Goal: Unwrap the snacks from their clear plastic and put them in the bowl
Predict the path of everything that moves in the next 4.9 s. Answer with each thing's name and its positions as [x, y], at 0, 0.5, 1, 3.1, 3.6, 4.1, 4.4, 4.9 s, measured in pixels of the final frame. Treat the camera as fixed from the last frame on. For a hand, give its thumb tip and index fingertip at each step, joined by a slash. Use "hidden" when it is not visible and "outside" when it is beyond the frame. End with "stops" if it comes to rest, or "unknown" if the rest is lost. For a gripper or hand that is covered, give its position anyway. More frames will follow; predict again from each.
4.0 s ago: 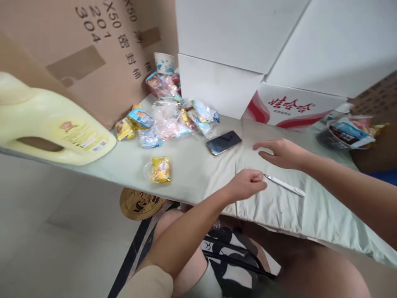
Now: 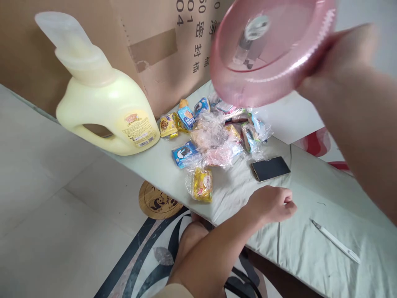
translucent pink bowl: hidden [353, 177] [346, 183] stops
white paper cup with blue print: [231, 70] [231, 70] [231, 70] [314, 198] [321, 199] stops
pink snack packet: [220, 156] [220, 156] [220, 156] [220, 156] [220, 156] [255, 183] [380, 196] [336, 241]
clear plastic wrap sheet: [220, 156] [220, 156] [220, 156] [220, 156] [220, 156] [251, 181] [367, 185] [337, 244]
left hand: [290, 207]/[282, 206] [303, 211]/[293, 209] [312, 218]/[303, 217] unknown

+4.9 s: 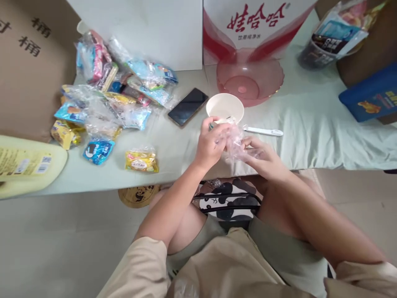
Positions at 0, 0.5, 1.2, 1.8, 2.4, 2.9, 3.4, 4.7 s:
white craft knife: [263, 131] [263, 131] [268, 123] [253, 144] [285, 125] stops
pink snack packet: [232, 141] [238, 142] [237, 152] [210, 127] [226, 148] [232, 148] [231, 146] [257, 81]
clear plastic wrap sheet: [233, 142] [242, 142] [243, 153] [216, 126] [231, 149] [239, 154] [239, 147] [220, 135]
left hand: [225, 135]/[230, 128] [234, 144]/[247, 137] [240, 157]/[242, 136] [211, 128]/[198, 114] [223, 127]/[222, 125] [227, 140]/[224, 140] [222, 143]/[219, 147] [203, 124]/[203, 127]
right hand: [237, 155]/[241, 151] [267, 140]/[261, 131] [275, 136]/[274, 136] [268, 146]/[258, 146] [238, 153]/[234, 142] [257, 145]/[253, 144] [265, 142]/[258, 133] [270, 78]/[295, 56]

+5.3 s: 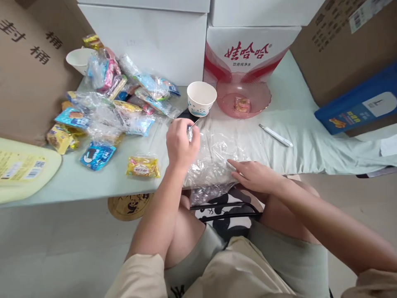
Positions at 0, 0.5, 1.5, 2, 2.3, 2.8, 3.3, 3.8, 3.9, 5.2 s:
clear plastic wrap sheet: [212, 164] [223, 159] [233, 146] [234, 168] [232, 156] [239, 160] [238, 152] [238, 149] [243, 149] hidden
left hand: [196, 128]/[198, 128] [204, 156]/[207, 157] [232, 146]/[231, 143] [219, 150]/[223, 152] [227, 146]/[223, 131] [232, 150]/[223, 148] [221, 143]/[217, 143] [230, 144]/[224, 140] [239, 151]/[234, 143] unknown
right hand: [234, 171]/[228, 162] [245, 161]/[243, 163] [242, 145]/[238, 144] [246, 149]/[239, 144] [243, 152]/[246, 132] [245, 147]/[243, 150] [258, 145]/[254, 151] [246, 152]/[249, 143] [246, 154]/[248, 147] [137, 180]/[131, 166]

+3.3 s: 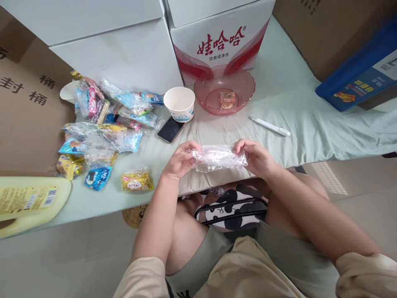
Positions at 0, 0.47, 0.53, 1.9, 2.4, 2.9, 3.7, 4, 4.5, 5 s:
white craft knife: [270, 126] [270, 126] [270, 126] [270, 126] [270, 126] [263, 121] [227, 140] [252, 130] stops
clear plastic wrap sheet: [219, 156] [222, 152] [227, 152] hidden hidden hidden hidden hidden hidden hidden
yellow snack packet in clear plastic: [137, 181] [137, 181] [137, 181] [131, 188] [228, 136] [199, 137] [194, 132] [200, 145] [214, 146] [213, 151]
left hand: [197, 151]/[197, 151] [212, 148]/[208, 144] [222, 155]/[218, 145] unknown
right hand: [238, 146]/[238, 153] [229, 155]/[233, 144] [228, 157]/[231, 148] [130, 197]/[124, 185] [216, 144]/[214, 124] [261, 126]/[260, 116] [235, 142]/[228, 143] [237, 140]/[232, 133] [220, 154]/[221, 138] [218, 153]/[216, 146]

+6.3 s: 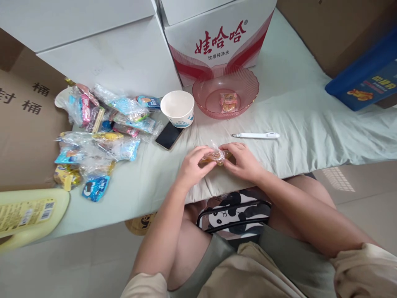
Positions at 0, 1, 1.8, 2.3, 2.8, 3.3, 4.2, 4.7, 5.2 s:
yellow snack packet in clear plastic: [216, 156] [208, 158] [211, 157] [218, 150] [219, 163] [210, 154] [220, 161] [213, 160] [203, 156]
left hand: [215, 162]/[214, 153] [212, 159]/[209, 156] [207, 152]/[208, 152] [212, 161]/[211, 159] [213, 161]/[210, 150] [208, 152]/[198, 151] [209, 156]/[206, 143] [202, 149]/[200, 153] [191, 143]/[184, 142]
right hand: [223, 161]/[217, 153] [216, 165]/[211, 157] [219, 161]/[211, 154] [230, 154]/[224, 156] [230, 158]/[226, 161] [223, 155]/[219, 145] [231, 151]/[224, 154] [222, 161]/[220, 157] [234, 153]/[221, 149]

